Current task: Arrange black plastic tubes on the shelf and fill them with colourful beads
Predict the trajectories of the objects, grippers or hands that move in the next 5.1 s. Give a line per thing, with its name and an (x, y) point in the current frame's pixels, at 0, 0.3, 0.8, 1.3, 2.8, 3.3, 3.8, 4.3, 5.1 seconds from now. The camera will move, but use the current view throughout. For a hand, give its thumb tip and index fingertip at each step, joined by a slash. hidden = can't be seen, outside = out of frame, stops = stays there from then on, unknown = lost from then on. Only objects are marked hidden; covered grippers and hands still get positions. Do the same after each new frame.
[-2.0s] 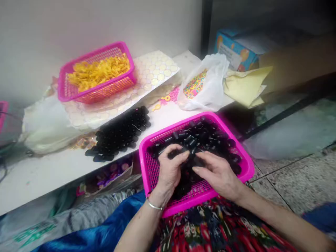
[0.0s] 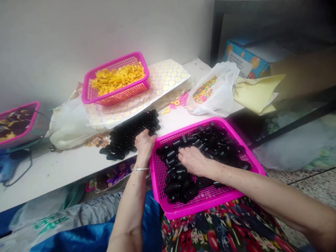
black plastic tube: hidden hidden (175, 164) (178, 162) (197, 171) (185, 166) (130, 158) (132, 155) hidden
black plastic tube: hidden hidden (197, 158) (202, 160) (210, 163) (195, 163) (135, 154) (136, 152) hidden
left hand: (156, 135)/(152, 134) (161, 145)/(162, 143) (181, 163)/(180, 166) (179, 154)/(184, 153) (211, 180)/(204, 164) (197, 171)/(191, 159) (140, 153)/(132, 152) (140, 151)/(132, 151) (166, 153)/(168, 153)
right hand: (185, 161)/(182, 160) (190, 163)/(186, 162) (199, 165)/(194, 158) (200, 168)/(196, 159) (210, 168)/(209, 155) (199, 182)/(198, 152) (214, 170)/(212, 164) (212, 174)/(210, 168) (193, 164)/(188, 160)

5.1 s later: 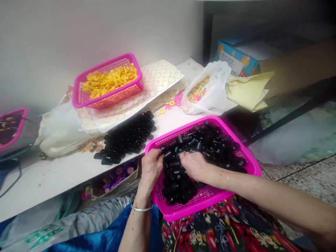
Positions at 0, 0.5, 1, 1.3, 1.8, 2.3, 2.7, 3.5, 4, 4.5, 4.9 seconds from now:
black plastic tube: hidden hidden (175, 155) (193, 159) (198, 165) (203, 160) (182, 166) (120, 158) hidden hidden hidden
black plastic tube: hidden (208, 163) (218, 161) (208, 163) (216, 164) (213, 163) (191, 162) (127, 155) hidden hidden hidden
left hand: (162, 155)/(164, 154) (177, 159)/(179, 160) (181, 158)/(179, 155) (198, 163)/(195, 154) (208, 172)/(205, 162) (208, 166)/(204, 150) (189, 167)/(180, 155) (131, 156)/(120, 156) (181, 181)/(188, 177) (162, 157)/(161, 153) (159, 161)/(159, 156)
right hand: (190, 164)/(184, 160) (206, 173)/(204, 160) (217, 171)/(213, 157) (208, 175)/(203, 158) (215, 169)/(209, 159) (209, 169)/(203, 157) (202, 183)/(196, 161) (214, 174)/(210, 171) (217, 166)/(213, 162) (188, 161)/(183, 160) (182, 158)/(176, 157)

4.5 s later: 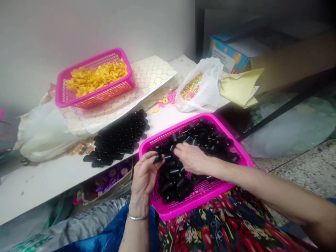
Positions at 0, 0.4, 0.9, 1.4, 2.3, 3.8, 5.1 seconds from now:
black plastic tube: (158, 158) (154, 162) (173, 164) (184, 164) (192, 163) hidden hidden
black plastic tube: hidden hidden (190, 162) (199, 161) (199, 161) hidden hidden
black plastic tube: hidden hidden hidden hidden hidden (222, 143) (209, 152)
left hand: (156, 157)/(155, 153) (152, 161)/(153, 156) (181, 169)/(172, 154) (193, 170)/(191, 159) (201, 170)/(193, 152) unknown
right hand: (183, 159)/(178, 158) (176, 157)/(170, 156) (190, 172)/(183, 152) (197, 168)/(191, 161) (199, 170)/(191, 149) (227, 148)/(220, 145) (210, 154)/(207, 149)

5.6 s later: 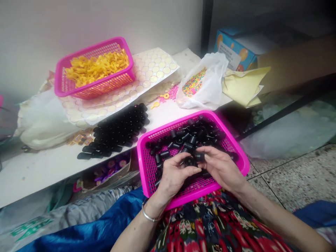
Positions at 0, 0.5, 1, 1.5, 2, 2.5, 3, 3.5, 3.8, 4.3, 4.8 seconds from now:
black plastic tube: (187, 161) (187, 165) (174, 170) (76, 172) (76, 157) (76, 157) hidden hidden hidden hidden hidden
black plastic tube: (200, 156) (198, 161) (182, 167) (83, 167) (84, 158) (84, 158) hidden hidden hidden hidden hidden
black plastic tube: hidden hidden hidden hidden hidden hidden (176, 147) (188, 153) (189, 153) (194, 153) (144, 119)
black plastic tube: hidden hidden hidden hidden hidden (191, 159) (203, 154) (204, 153) (203, 153) (204, 156) (150, 123)
left hand: (200, 171)/(194, 157) (202, 174)/(199, 161) (193, 170)/(192, 160) (91, 162)/(89, 164) (100, 154)/(96, 154) (172, 151)/(178, 149) (180, 153)/(179, 145) (194, 159)/(195, 149) (197, 161)/(196, 147) (197, 157)/(196, 147) (153, 126)/(154, 123)
right hand: (205, 157)/(201, 151) (203, 167)/(191, 155) (193, 189)/(188, 156) (212, 157)/(211, 151) (187, 159)/(184, 160) (196, 165)/(188, 161) (202, 163)/(200, 151) (205, 158)/(198, 149) (207, 157)/(198, 149) (199, 158)/(193, 151) (200, 151)/(198, 143)

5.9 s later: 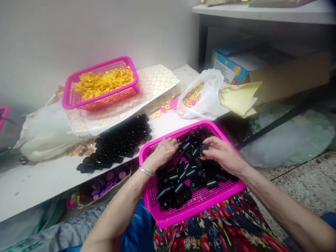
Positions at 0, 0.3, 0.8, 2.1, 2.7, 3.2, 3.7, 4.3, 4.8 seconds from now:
black plastic tube: hidden (176, 147) (186, 151) (189, 158) (168, 136) (156, 124) hidden hidden hidden
black plastic tube: (204, 148) (205, 150) (205, 152) (196, 160) (197, 169) (159, 125) (152, 119) (149, 120) (148, 120)
left hand: (172, 151)/(177, 150) (183, 152)/(181, 141) (193, 156)/(192, 146) (196, 158)/(199, 155) (199, 175)/(203, 166) (156, 128)/(159, 124) (154, 121)/(151, 119) (154, 120)/(150, 119) (164, 114)/(160, 113)
right hand: (204, 151)/(202, 143) (208, 155)/(208, 144) (208, 159)/(210, 147) (193, 168)/(193, 155) (191, 174)/(188, 162) (213, 163)/(212, 154) (244, 160)/(243, 154) (265, 163)/(263, 159) (236, 154)/(231, 147)

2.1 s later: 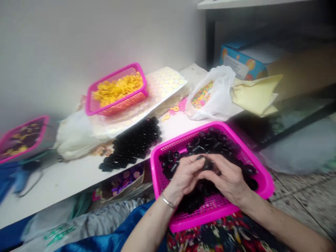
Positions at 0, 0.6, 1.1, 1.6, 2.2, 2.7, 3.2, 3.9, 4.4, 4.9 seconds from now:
black plastic tube: (201, 161) (178, 138) (167, 126) hidden hidden hidden (154, 120) stops
black plastic tube: (208, 164) (209, 172) (170, 127) (163, 121) (160, 122) stops
black plastic tube: hidden hidden hidden hidden hidden hidden hidden (229, 149) (221, 144) (208, 143)
black plastic tube: hidden hidden hidden hidden hidden hidden hidden (240, 154) (244, 154) (269, 157)
left hand: (207, 162)/(211, 159) (211, 181)/(216, 171) (167, 131)/(170, 127) (164, 124)/(162, 122) (165, 123)/(161, 122) (174, 117)/(170, 116) (171, 122)/(173, 123) (237, 158)/(238, 148) (226, 150)/(225, 143) (213, 138)/(211, 139)
right hand: (205, 172)/(204, 159) (202, 179)/(199, 166) (227, 167)/(225, 158) (263, 166)/(262, 160) (291, 171)/(289, 166) (254, 159)/(248, 151) (220, 154)/(213, 150) (235, 161)/(233, 149) (241, 161)/(241, 147) (272, 158)/(268, 149)

